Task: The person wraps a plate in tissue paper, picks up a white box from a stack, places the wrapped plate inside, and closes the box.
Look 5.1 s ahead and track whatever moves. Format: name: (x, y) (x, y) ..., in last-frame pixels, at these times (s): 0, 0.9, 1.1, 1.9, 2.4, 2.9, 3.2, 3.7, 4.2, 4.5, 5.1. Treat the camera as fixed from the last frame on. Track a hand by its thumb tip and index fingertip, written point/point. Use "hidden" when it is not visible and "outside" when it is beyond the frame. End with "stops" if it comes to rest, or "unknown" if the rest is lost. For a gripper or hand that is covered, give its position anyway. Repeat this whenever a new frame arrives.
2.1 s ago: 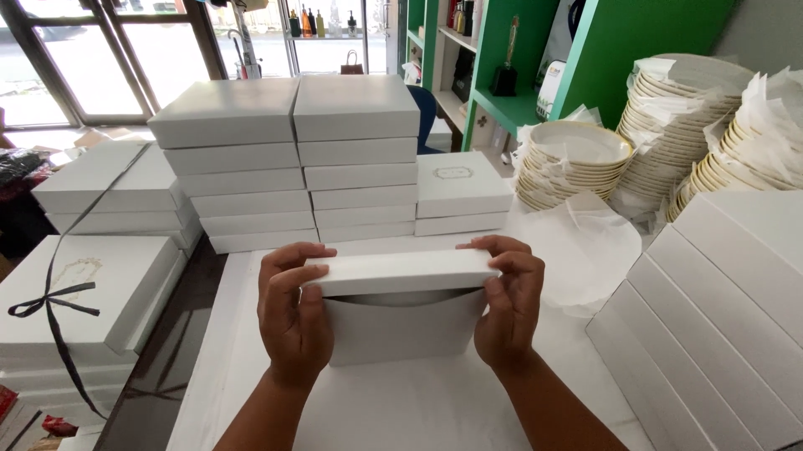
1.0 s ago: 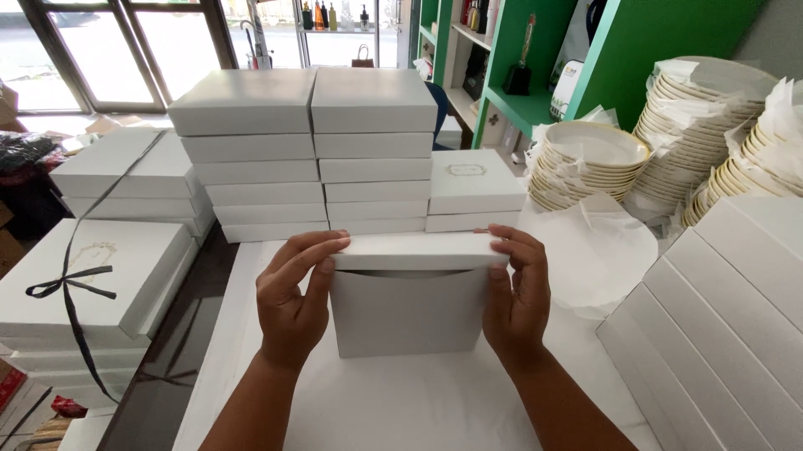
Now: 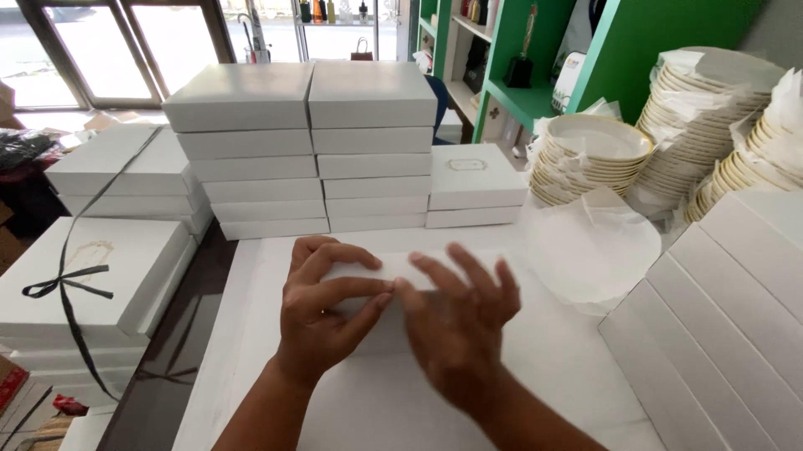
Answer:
white gift box with gold emblem: (399, 294) (435, 397) (455, 360) (499, 148) (479, 158) stops
yellow-rimmed white plate: (598, 135) (598, 135) (598, 135) (598, 135) (598, 135) (598, 135) (598, 135) (598, 135) (582, 132) (579, 129) (575, 128)
left hand: (388, 287)/(387, 293) outside/(442, 443) unknown

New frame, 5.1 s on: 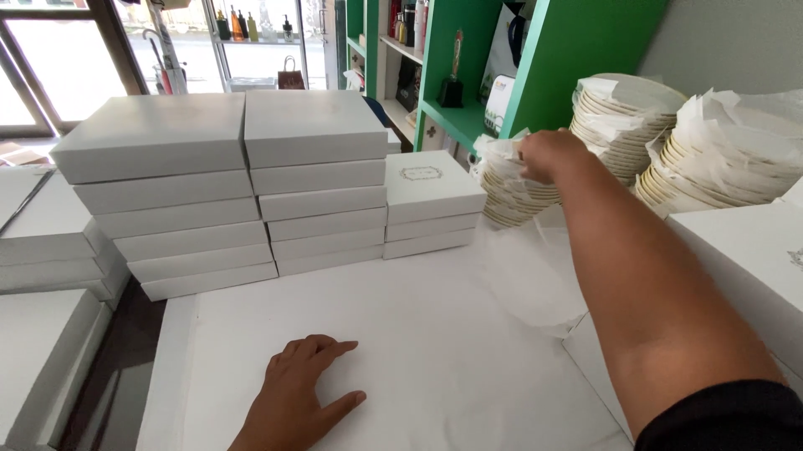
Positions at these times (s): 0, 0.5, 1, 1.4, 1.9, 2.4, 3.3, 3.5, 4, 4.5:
yellow-rimmed white plate: (524, 153) (523, 150) (526, 66) (419, 326) (377, 444) outside (397, 425) (406, 377) (437, 306) (454, 299)
sheet of white tissue paper: hidden hidden hidden hidden outside outside outside (328, 428) (371, 410) (354, 390)
left hand: (359, 396)/(356, 347) (358, 395)/(355, 349) (355, 383)/(355, 343) (259, 324)/(321, 312) (321, 398)/(349, 385) (310, 405)/(350, 394) (321, 446)/(336, 396) outside/(339, 400) (304, 375)/(309, 381) (275, 346)/(294, 350)
right hand: (522, 172)/(529, 169) (524, 176)/(522, 164) (513, 114)/(528, 96) (451, 395)/(422, 359) outside outside (423, 340)/(460, 358) (440, 318)/(455, 348) (480, 282)/(468, 291) (506, 284)/(503, 292)

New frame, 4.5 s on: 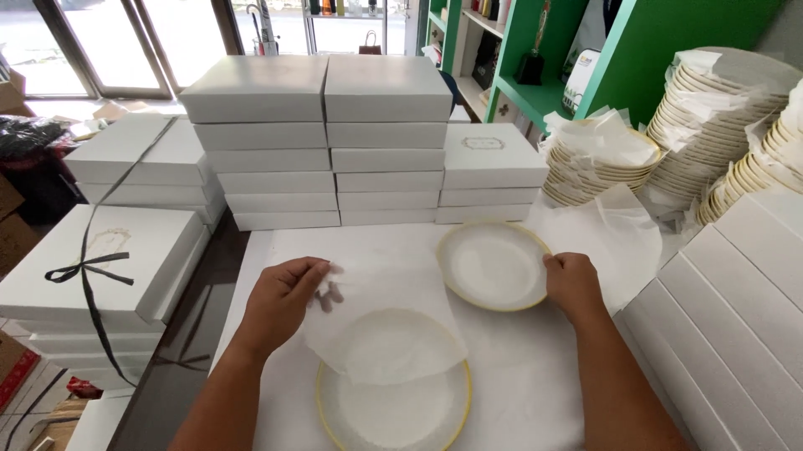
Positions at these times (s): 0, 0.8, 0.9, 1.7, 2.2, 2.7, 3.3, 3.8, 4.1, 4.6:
yellow-rimmed white plate: (496, 266) (490, 269) (490, 269) (490, 269) (490, 269) (490, 269) (494, 283) (410, 369) (404, 380) (399, 382)
sheet of white tissue paper: (386, 316) (392, 358) (392, 359) (393, 330) (382, 299) (385, 386) (389, 387) (377, 402) outside outside
left hand: (325, 265)/(341, 274) (326, 266)/(341, 282) (320, 261)/(338, 279) (325, 266)/(334, 269) (310, 350)/(308, 361) (301, 445)/(328, 436) outside/(344, 449) (289, 442)/(342, 437) (289, 449)/(345, 435) outside/(341, 443)
right hand: (552, 260)/(549, 268) (507, 264)/(487, 267) (483, 308)/(458, 306) (472, 277)/(463, 275) (471, 355)/(468, 365) (508, 357)/(497, 325) (513, 347)/(494, 326) (445, 429)/(421, 418) (440, 439)/(418, 426) (436, 447)/(414, 429)

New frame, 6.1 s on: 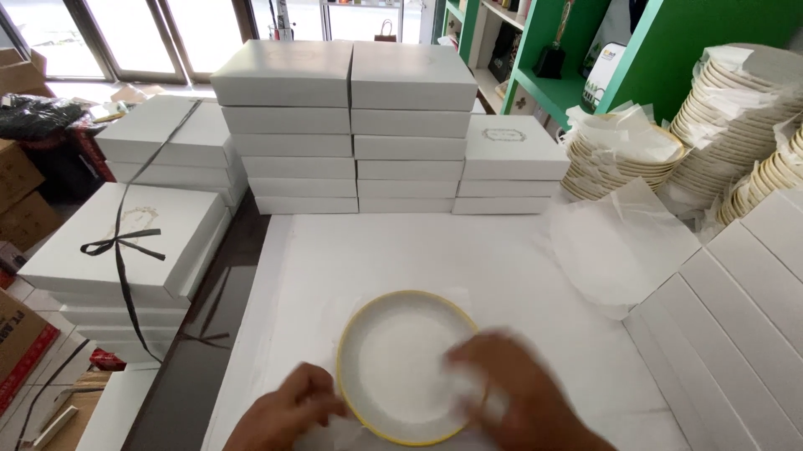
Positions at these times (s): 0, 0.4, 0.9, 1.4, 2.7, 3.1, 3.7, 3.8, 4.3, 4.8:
white gift box with gold emblem: (136, 233) (136, 233) (136, 233) (122, 235) (332, 98) (430, 158) (434, 236) (435, 238) (436, 243) (434, 245)
yellow-rimmed white plate: (413, 366) (421, 368) (442, 373) (441, 365) stops
left hand: (337, 439)/(345, 415) (346, 450)/(359, 389) outside/(371, 383) (216, 278)/(163, 224) (231, 210)/(205, 193) (355, 213)/(291, 183) (393, 260)/(357, 215) (396, 264)/(362, 216) (401, 267)/(369, 217) (401, 262)/(368, 220)
right hand: (455, 404)/(454, 364) (482, 354)/(455, 338) (499, 367)/(477, 348) (498, 364)/(487, 339) (448, 234)/(452, 194) (484, 212)/(501, 178) (452, 243)/(454, 218) (449, 254)/(455, 222) (443, 266)/(442, 237) (440, 264)/(441, 234)

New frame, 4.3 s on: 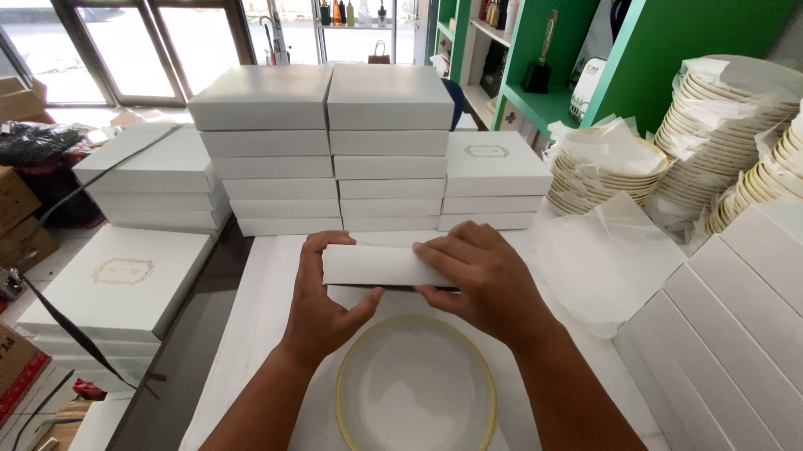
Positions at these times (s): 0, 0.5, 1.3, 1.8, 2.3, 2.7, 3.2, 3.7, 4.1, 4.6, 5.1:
white gift box with gold emblem: (399, 267) (396, 269) (391, 272) (392, 274) (388, 275) (386, 275) (394, 269) (382, 257) (376, 246) (379, 255) (382, 246)
left hand: (377, 289)/(342, 239) (376, 284)/(341, 242) (373, 287)/(349, 250) (370, 287)/(343, 256) (372, 293)/(341, 252) (341, 273)/(335, 256) (311, 242)/(334, 256) (307, 249)/(323, 272) (292, 242)/(315, 255) (296, 240)/(320, 257) (347, 260)/(307, 240)
right hand: (419, 287)/(416, 257) (415, 286)/(415, 255) (411, 285)/(411, 253) (407, 289)/(404, 253) (404, 291)/(401, 254) (404, 288)/(409, 247) (454, 231)/(457, 248) (416, 264)/(464, 234) (480, 217)/(476, 216) (451, 231)/(455, 227) (462, 227)/(465, 229)

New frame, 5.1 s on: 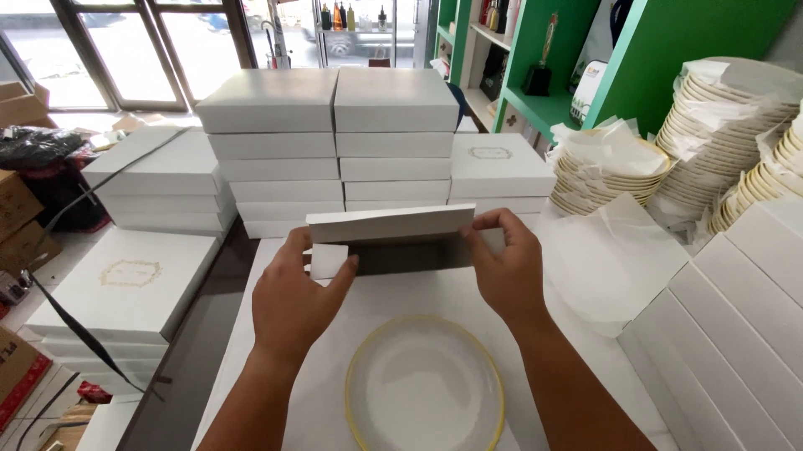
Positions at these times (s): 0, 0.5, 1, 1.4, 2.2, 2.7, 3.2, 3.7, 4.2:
white gift box with gold emblem: (395, 246) (398, 238) (410, 262) (415, 256) (422, 261) (421, 264) (440, 272) (465, 280) (477, 291)
yellow-rimmed white plate: (424, 388) (424, 388) (424, 388) (424, 388) (469, 372) (471, 379) (519, 346) (509, 333) hidden
sheet of white tissue paper: hidden hidden hidden hidden (404, 400) (393, 407) (504, 415) (484, 381) hidden
left hand: (356, 260)/(316, 241) (290, 238)/(300, 215) (329, 286)/(360, 272) (360, 299)/(386, 254) (369, 301)/(388, 261) (381, 324)/(417, 291) (410, 354)/(428, 334) (453, 398)/(478, 348) (500, 450)/(505, 404)
right hand: (469, 227)/(472, 229) (478, 221)/(480, 223) (479, 224)/(483, 222) (467, 395)/(517, 411) (518, 357)/(566, 388) (530, 396)/(518, 392) (574, 380)/(564, 377) (546, 340)/(534, 339) (528, 324)/(508, 309)

